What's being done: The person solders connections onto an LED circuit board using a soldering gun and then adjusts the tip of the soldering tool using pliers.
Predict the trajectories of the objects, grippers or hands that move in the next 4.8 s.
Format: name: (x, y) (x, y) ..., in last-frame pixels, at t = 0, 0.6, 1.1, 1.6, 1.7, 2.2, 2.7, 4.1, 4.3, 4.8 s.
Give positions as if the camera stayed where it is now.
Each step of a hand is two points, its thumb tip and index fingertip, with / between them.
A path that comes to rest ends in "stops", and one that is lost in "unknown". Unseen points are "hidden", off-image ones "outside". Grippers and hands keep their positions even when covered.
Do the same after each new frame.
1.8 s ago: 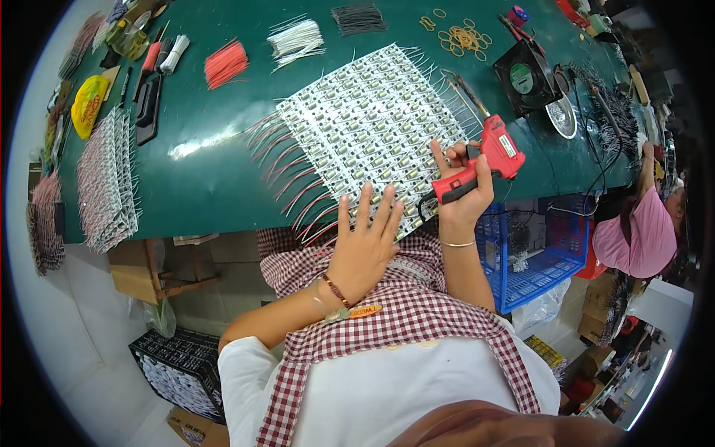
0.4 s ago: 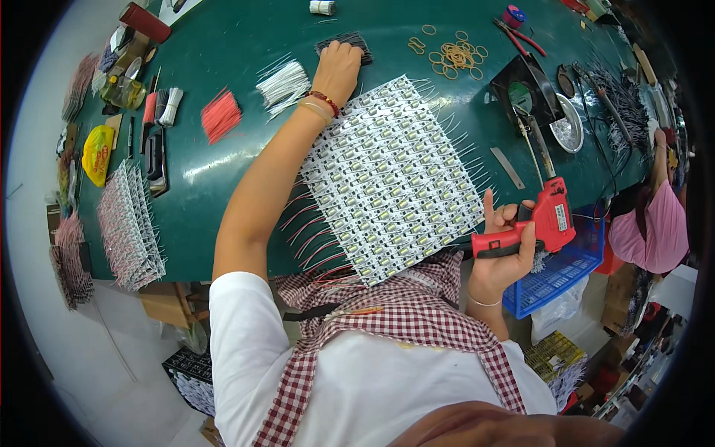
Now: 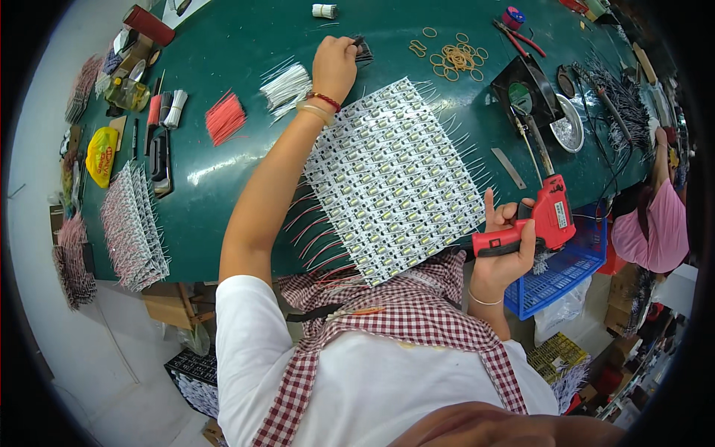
red soldering gun: (551, 212) (548, 210) (550, 195) (536, 176) (517, 156) (455, 156) (452, 164) (467, 139) (418, 137) (405, 147)
small bunch of black wires: (359, 46) (356, 58) (357, 64) (392, 102) (406, 136) (410, 188) (406, 193) (319, 145) (303, 133) (305, 138)
left hand: (349, 46)/(355, 46) (356, 60)/(366, 55) (359, 65)/(367, 61) (395, 99)/(400, 98) (410, 136)/(415, 137) (407, 199)/(407, 197) (402, 200)/(401, 199) (321, 154)/(322, 147) (292, 131)/(296, 126) (292, 142)/(304, 134)
right hand: (533, 222)/(529, 199) (528, 220)/(523, 198) (528, 209)/(523, 180) (488, 196)/(502, 164) (462, 181)/(470, 159) (417, 194)/(430, 179) (412, 197)/(428, 177) (436, 167)/(433, 147) (404, 161)/(405, 171) (386, 175)/(392, 182)

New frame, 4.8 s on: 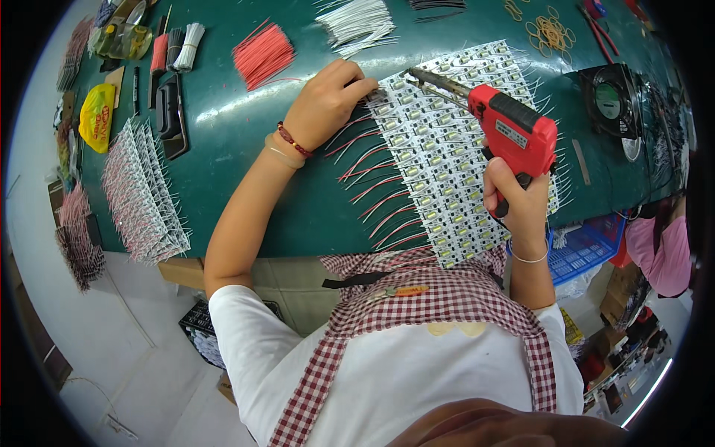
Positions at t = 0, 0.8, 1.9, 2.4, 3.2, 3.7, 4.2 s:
red soldering gun: (513, 131) (491, 142) (520, 135) (512, 148) (521, 164) (512, 171) (512, 172)
small bunch of black wires: (373, 88) (377, 87) (382, 90) (387, 98) (396, 113) stops
left hand: (355, 92)/(374, 84) (364, 93)/(380, 84) (364, 91)/(381, 81) (370, 111)/(389, 101) (380, 121)/(396, 110) stops
right hand: (489, 159)/(489, 165) (464, 174)/(471, 173) (496, 161)/(490, 160) (488, 176)/(488, 182) (496, 191)/(496, 200) (490, 199)/(489, 200) (487, 202)/(488, 201)

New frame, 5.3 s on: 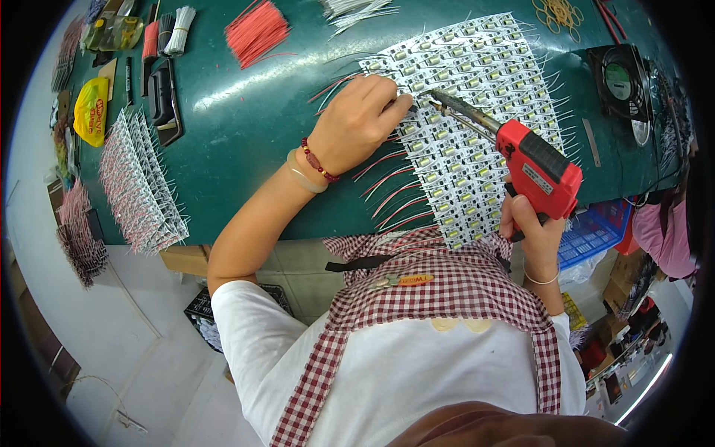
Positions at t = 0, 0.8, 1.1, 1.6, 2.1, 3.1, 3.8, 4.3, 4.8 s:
red soldering gun: (538, 169) (533, 172) (524, 175) (528, 176) (534, 179) (522, 197) (521, 205) (529, 204) (519, 192)
small bunch of black wires: (408, 104) (406, 105) (408, 107) (408, 103) (409, 104) (418, 119) stops
left hand: (392, 113)/(411, 99) (390, 115)/(408, 101) (389, 115)/(408, 101) (388, 113)/(405, 101) (391, 114)/(406, 102) (399, 128)/(421, 116) (400, 127)/(420, 116) (400, 129)/(418, 116) (396, 116)/(413, 110)
right hand: (510, 196)/(509, 200) (501, 202)/(505, 192) (499, 200)/(498, 182) (498, 205)/(499, 195) (498, 207)/(500, 204) (490, 224)/(497, 208) (487, 229)/(493, 222) (492, 233)/(497, 224) (485, 220)/(499, 207)

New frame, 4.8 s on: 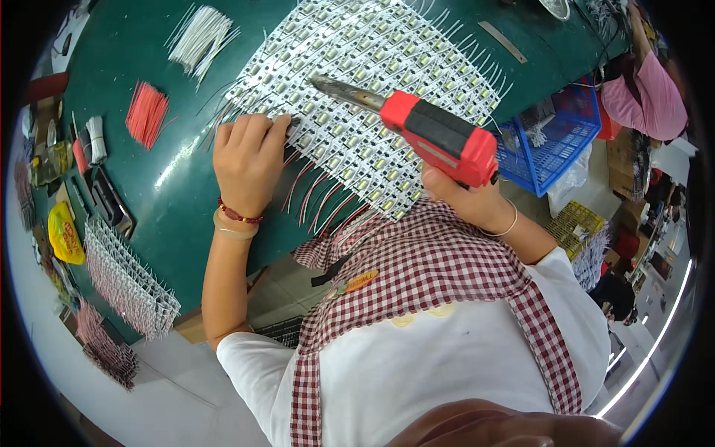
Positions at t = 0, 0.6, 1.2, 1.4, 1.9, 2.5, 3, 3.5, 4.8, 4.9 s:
red soldering gun: (438, 136) (468, 126) (451, 155) (451, 157) (456, 164) (465, 147) (469, 156) (462, 166) (480, 177) (479, 181)
small bunch of black wires: (293, 121) (294, 125) (302, 131) (303, 132) (305, 131) (305, 128) (309, 142) (318, 141) (324, 148) (331, 151)
left hand: (278, 129)/(286, 116) (282, 145)/(290, 126) (292, 148)/(302, 131) (294, 148)/(304, 132) (297, 147)/(306, 131) (296, 146)/(305, 129) (299, 156)/(306, 141) (307, 157)/(316, 140) (306, 161)/(315, 147) (320, 167)/(328, 153)
right hand: (414, 183)/(424, 162) (452, 160)/(435, 133) (431, 192)/(420, 159) (430, 192)/(424, 181) (432, 200)/(429, 186) (442, 184)/(430, 153) (449, 191)/(434, 160) (440, 203)/(433, 179) (453, 211)/(447, 197) (451, 212)/(447, 199)

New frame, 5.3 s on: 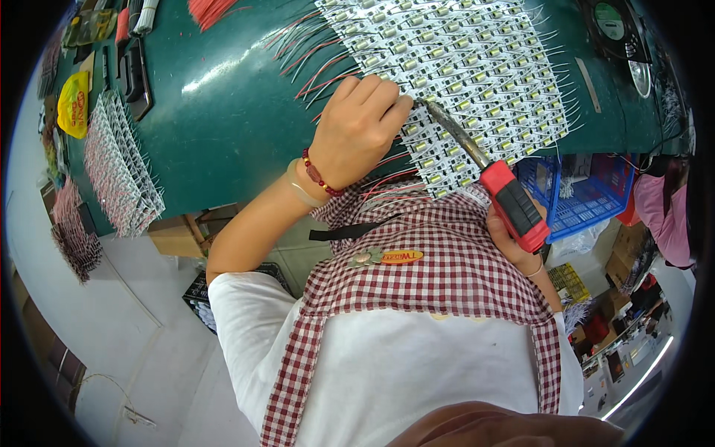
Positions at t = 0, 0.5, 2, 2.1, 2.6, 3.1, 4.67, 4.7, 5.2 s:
red soldering gun: (513, 205) (519, 208) (525, 214) (526, 216) (517, 219) (520, 220) (521, 219) (521, 218) (525, 223)
small bunch of black wires: (412, 102) (412, 100) (408, 97) (415, 106) (418, 116) (419, 115) (409, 117) (409, 117) (383, 121)
left hand: (394, 112)/(410, 101) (394, 110)/(409, 101) (392, 108)/(405, 98) (395, 117)/(413, 107) (404, 127)/(417, 116) (403, 126)/(416, 116) (393, 126)/(408, 116) (393, 126)/(408, 116) (364, 132)/(382, 121)
right hand: (484, 217)/(490, 199) (488, 221)/(493, 199) (494, 225)/(496, 210) (495, 228)/(496, 214) (488, 232)/(492, 215) (490, 229)/(494, 216) stops

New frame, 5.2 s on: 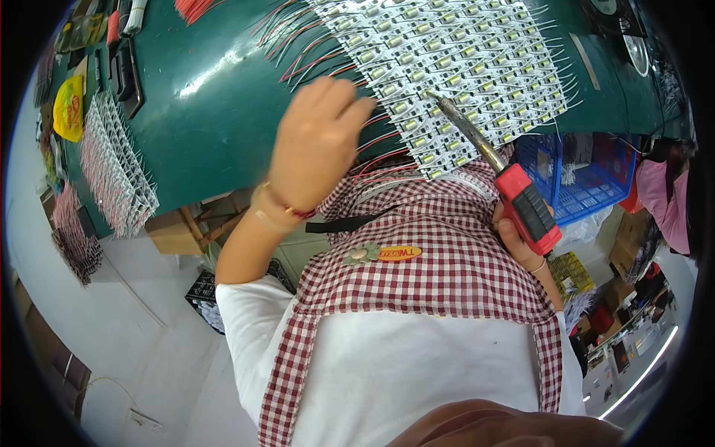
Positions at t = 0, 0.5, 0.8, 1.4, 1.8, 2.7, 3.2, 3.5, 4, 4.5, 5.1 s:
red soldering gun: (526, 208) (524, 216) (521, 216) (520, 215) (527, 218) (521, 227) (519, 227) (527, 228) (530, 234) (519, 233) (517, 233)
small bunch of black wires: (372, 103) (415, 110) (414, 110) (416, 110) (415, 109) (424, 125) (424, 123) (424, 121) (430, 128) stops
left hand: (354, 115)/(371, 103) (397, 118)/(413, 109) (397, 121)/(413, 113) (400, 120)/(413, 112) (400, 120)/(413, 113) (407, 135)/(424, 126) (408, 136)/(424, 126) (409, 134)/(423, 124) (410, 142)/(427, 132) stops
right hand: (494, 215)/(495, 203) (497, 220)/(498, 208) (494, 224)/(495, 209) (496, 222)/(497, 208) (498, 222)/(499, 211) (494, 232)/(497, 224) (495, 232)/(497, 221) (496, 232)/(498, 225) (501, 238)/(503, 234) (494, 240)/(496, 230) (498, 228)/(500, 217)

